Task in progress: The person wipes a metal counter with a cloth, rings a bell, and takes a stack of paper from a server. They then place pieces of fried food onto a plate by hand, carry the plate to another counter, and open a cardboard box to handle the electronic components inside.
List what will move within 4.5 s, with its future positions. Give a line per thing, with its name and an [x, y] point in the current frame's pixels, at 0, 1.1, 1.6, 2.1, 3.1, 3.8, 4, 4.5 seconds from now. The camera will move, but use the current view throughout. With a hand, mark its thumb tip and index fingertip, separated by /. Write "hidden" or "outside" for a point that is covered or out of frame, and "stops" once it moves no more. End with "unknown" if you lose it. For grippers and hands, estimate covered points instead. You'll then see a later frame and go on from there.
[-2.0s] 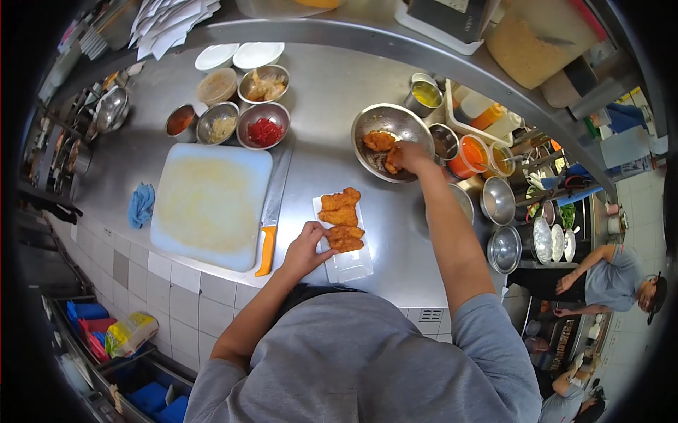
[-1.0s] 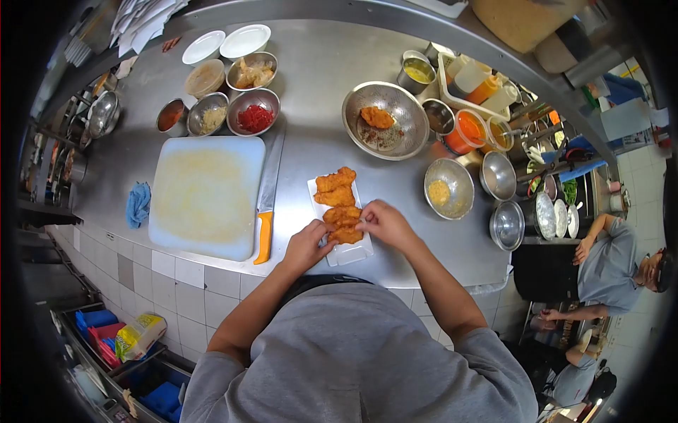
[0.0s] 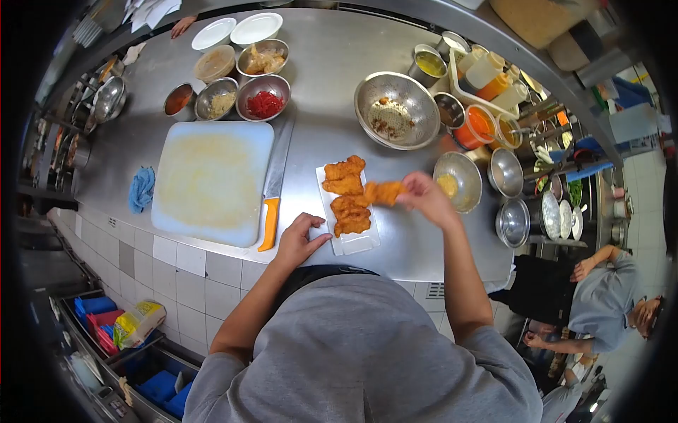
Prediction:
white paper food tray: [347, 209] [347, 209] [365, 262] [395, 351] outside outside stops
fried chicken piece: [385, 192] [354, 237] [350, 284] [374, 358] outside outside stops
left hand: [330, 238]/[321, 224] [330, 243]/[327, 228] [330, 276]/[338, 261] [363, 342]/[375, 336] outside outside outside [451, 381]/[452, 380]
right hand: [398, 198]/[402, 189] [371, 239]/[376, 229] [357, 297]/[365, 292] [369, 368]/[375, 369] outside outside outside outside

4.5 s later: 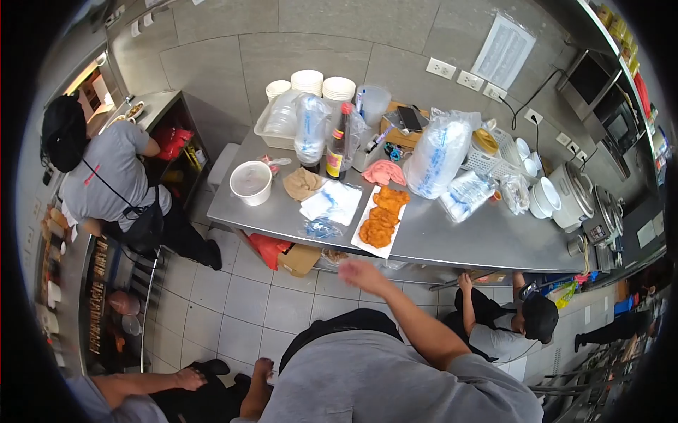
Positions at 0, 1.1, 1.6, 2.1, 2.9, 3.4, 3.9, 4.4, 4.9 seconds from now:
left hand: [275, 366]/[271, 362] [351, 372]/[350, 373] [352, 375]/[347, 376] [411, 395]/[411, 393] [447, 382]/[446, 384] outside outside/[431, 421] outside outside
right hand: [340, 276]/[340, 271] [379, 172]/[373, 174] [349, 326]/[330, 336] [339, 388]/[320, 395] outside outside outside outside outside

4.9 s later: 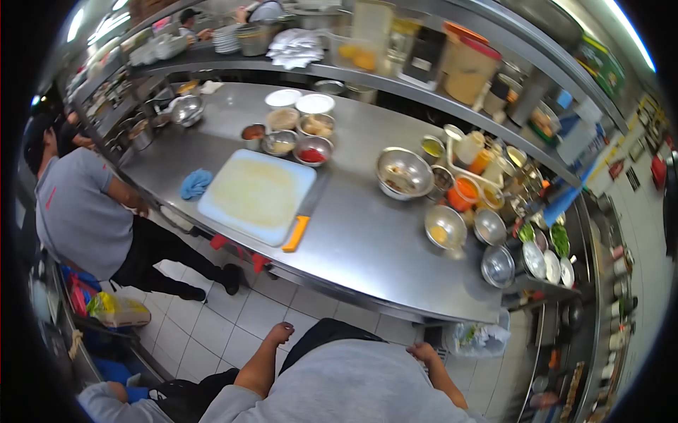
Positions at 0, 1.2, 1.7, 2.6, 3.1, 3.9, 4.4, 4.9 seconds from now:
blue cloth: [195, 184] [195, 184] [199, 185] [189, 212] [203, 174] stops
left hand: [294, 330]/[293, 328] [214, 267]/[213, 269] [193, 186]/[192, 176] [152, 204]/[157, 199] unknown
right hand: [406, 350]/[410, 351] [290, 241]/[286, 241] [297, 198]/[295, 199] [160, 195]/[165, 190] unknown

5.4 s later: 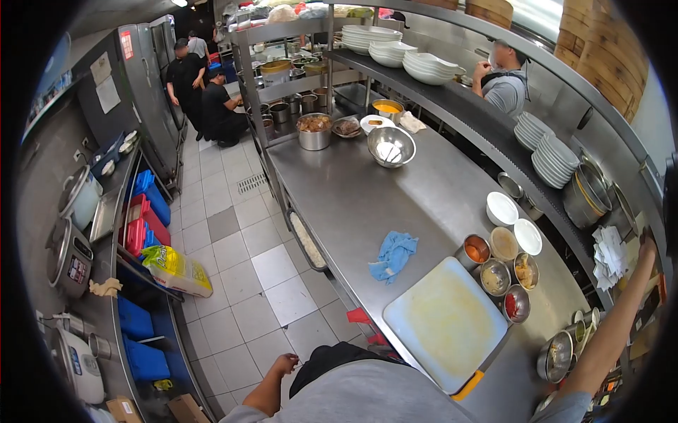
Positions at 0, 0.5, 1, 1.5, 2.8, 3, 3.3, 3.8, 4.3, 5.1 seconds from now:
white paper napkin: hidden [613, 291] [361, 334] [377, 356] outside outside outside outside hidden hidden
left hand: [299, 357]/[299, 357] [318, 305]/[324, 301] [360, 334]/[364, 331] [382, 349]/[386, 356] outside outside outside outside outside outside
right hand: [650, 225]/[649, 223] [625, 298]/[620, 294] [355, 349]/[372, 321] [379, 355]/[388, 352] outside outside outside outside outside outside

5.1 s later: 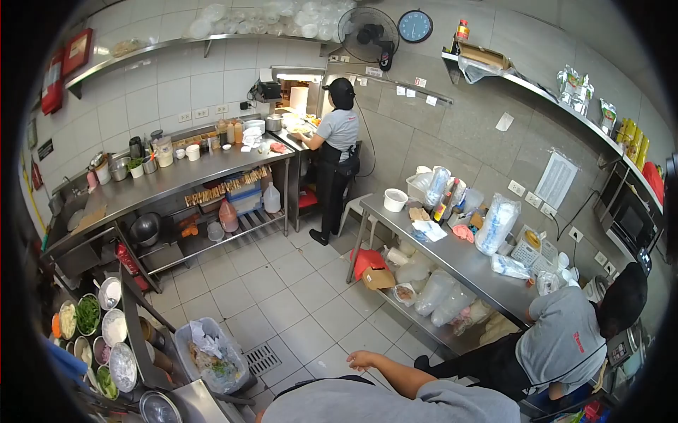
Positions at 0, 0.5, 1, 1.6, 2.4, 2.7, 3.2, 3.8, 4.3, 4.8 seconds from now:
left hand: [272, 408]/[273, 412] [277, 406]/[277, 410] [306, 358]/[303, 362] [348, 319]/[344, 322] [354, 295]/[349, 298] [344, 296]/[339, 301] [335, 307]/[331, 311] [342, 309]/[339, 309] [352, 305]/[348, 307] [332, 295]/[328, 297]
right hand: [349, 368]/[346, 361] [360, 364]/[360, 362] [408, 366]/[409, 370] [416, 365]/[416, 371] [397, 349]/[397, 352] [494, 216]/[489, 219] [505, 161]/[499, 164] [406, 354]/[404, 359] [402, 362]/[401, 366] [394, 346]/[395, 349]

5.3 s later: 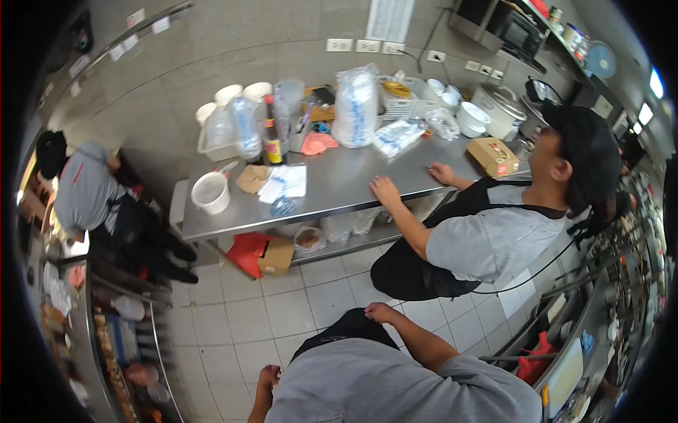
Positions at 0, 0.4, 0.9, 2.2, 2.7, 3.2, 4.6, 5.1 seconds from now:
left hand: [280, 365]/[280, 368] [278, 335]/[275, 336] [239, 209]/[241, 206] unknown
right hand: [364, 316]/[365, 313] [362, 304]/[366, 308] [343, 253]/[344, 254] unknown

